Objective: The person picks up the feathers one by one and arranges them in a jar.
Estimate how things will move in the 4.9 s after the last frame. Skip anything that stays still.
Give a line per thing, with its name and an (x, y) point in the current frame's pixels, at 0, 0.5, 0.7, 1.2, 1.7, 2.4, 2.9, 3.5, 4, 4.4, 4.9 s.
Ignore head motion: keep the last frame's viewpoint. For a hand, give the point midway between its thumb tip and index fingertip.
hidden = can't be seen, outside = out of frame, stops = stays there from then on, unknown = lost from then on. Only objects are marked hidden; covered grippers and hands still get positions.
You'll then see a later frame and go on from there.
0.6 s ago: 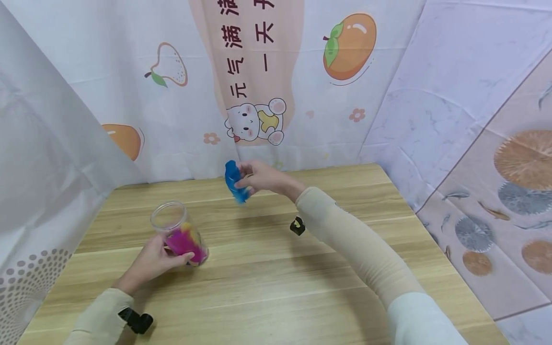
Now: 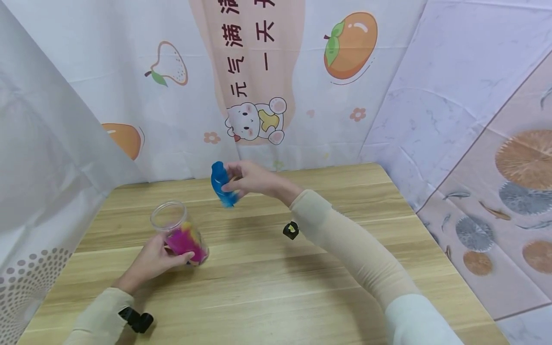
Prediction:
blue feather: (223, 184) (209, 181) (203, 181) (194, 184) (173, 184) (160, 194) (158, 200) (160, 204) (188, 247) stops
right hand: (216, 185) (202, 181) (197, 181) (186, 184) (166, 184) (152, 195) (149, 199) (148, 199) (147, 202) stops

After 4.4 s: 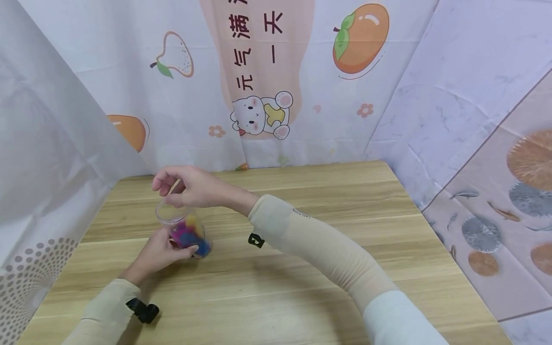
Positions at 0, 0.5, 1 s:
right hand: (154, 197) (154, 198) (170, 192)

